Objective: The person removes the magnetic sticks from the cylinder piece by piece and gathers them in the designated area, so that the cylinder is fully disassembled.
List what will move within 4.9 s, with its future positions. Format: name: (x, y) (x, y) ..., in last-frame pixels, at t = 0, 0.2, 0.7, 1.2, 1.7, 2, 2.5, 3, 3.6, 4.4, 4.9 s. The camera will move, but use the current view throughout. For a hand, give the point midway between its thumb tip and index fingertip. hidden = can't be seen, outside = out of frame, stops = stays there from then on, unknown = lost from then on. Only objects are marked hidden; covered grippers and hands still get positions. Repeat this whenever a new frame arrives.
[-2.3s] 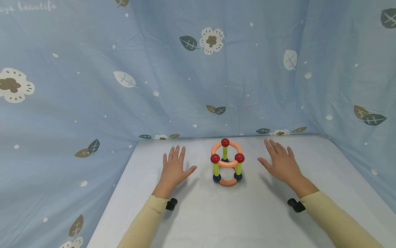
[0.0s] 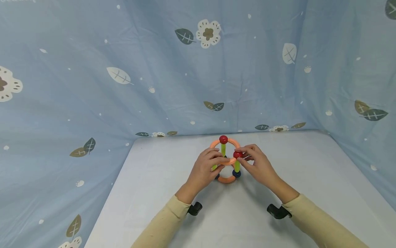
curved orange magnetic stick: (227, 162) (227, 162) (226, 163) (220, 166) (219, 166) (219, 166) (219, 166) (219, 166) (219, 167) (223, 170) (229, 172)
curved orange magnetic stick: (213, 144) (213, 144) (213, 144) (213, 144) (213, 144) (213, 144) (213, 144) (213, 144) (213, 145) (211, 149) (211, 156)
red magnetic ball: (213, 156) (213, 156) (213, 156) (213, 156) (213, 156) (213, 156) (213, 156) (213, 156) (213, 156) (216, 161) (222, 165)
left hand: (227, 166) (227, 165) (226, 166) (225, 166) (225, 165) (222, 163) (212, 160) (207, 166) (212, 175) (215, 180) (220, 184)
right hand: (236, 156) (236, 157) (236, 156) (236, 156) (236, 156) (240, 155) (243, 162) (243, 170) (239, 175) (240, 171) (239, 167)

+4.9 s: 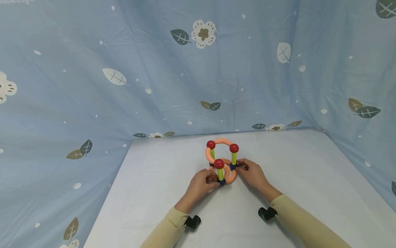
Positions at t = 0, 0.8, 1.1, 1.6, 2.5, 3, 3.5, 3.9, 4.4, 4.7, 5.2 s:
curved orange magnetic stick: (227, 172) (231, 172) (231, 172) (231, 172) (231, 172) (231, 172) (232, 172) (233, 172) (237, 172) (245, 172) (263, 170)
left hand: (218, 184) (221, 184) (218, 182) (208, 174) (215, 165) (225, 168) stops
right hand: (236, 166) (235, 165) (238, 165) (238, 167) (228, 167) (227, 169) (227, 170) (227, 170) (233, 170) (240, 172) (260, 170)

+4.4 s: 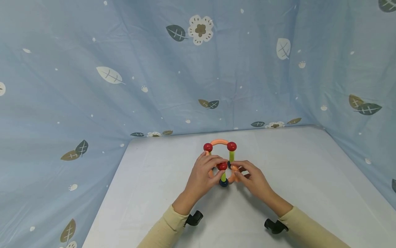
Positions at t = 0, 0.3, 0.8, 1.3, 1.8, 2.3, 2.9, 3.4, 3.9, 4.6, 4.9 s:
curved orange magnetic stick: (236, 171) (244, 171) (262, 169) (270, 168) stops
left hand: (224, 167) (224, 167) (224, 167) (224, 167) (224, 167) (219, 163) (202, 163) (205, 172) (209, 172) stops
right hand: (232, 169) (239, 171) (259, 169) (267, 169) (269, 169) (264, 165) (252, 171) (240, 177) (232, 178) stops

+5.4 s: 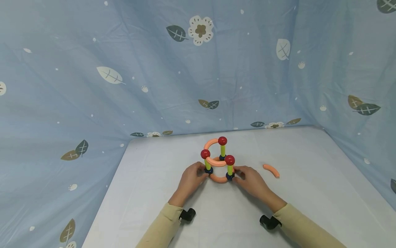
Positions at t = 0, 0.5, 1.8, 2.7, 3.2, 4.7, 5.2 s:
left hand: (206, 174) (206, 175) (207, 158) (218, 167) stops
right hand: (233, 175) (233, 176) (235, 159) (229, 160) stops

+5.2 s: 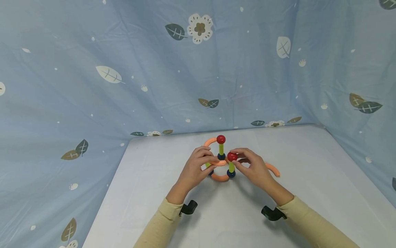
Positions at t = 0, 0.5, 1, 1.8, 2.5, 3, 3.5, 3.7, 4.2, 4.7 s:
curved orange magnetic stick: (218, 163) (210, 165) (210, 164) hidden hidden (209, 163) stops
left hand: (217, 166) (216, 166) (217, 165) (222, 166) (228, 169) (228, 169) (230, 168) stops

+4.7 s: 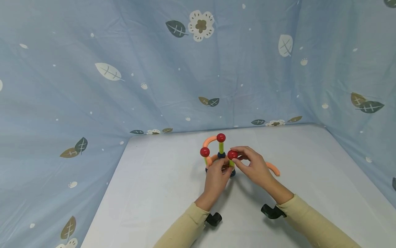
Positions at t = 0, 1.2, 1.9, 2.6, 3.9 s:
red magnetic ball: (233, 155) (241, 149) (251, 141) stops
right hand: (231, 156) (240, 149) (251, 141) stops

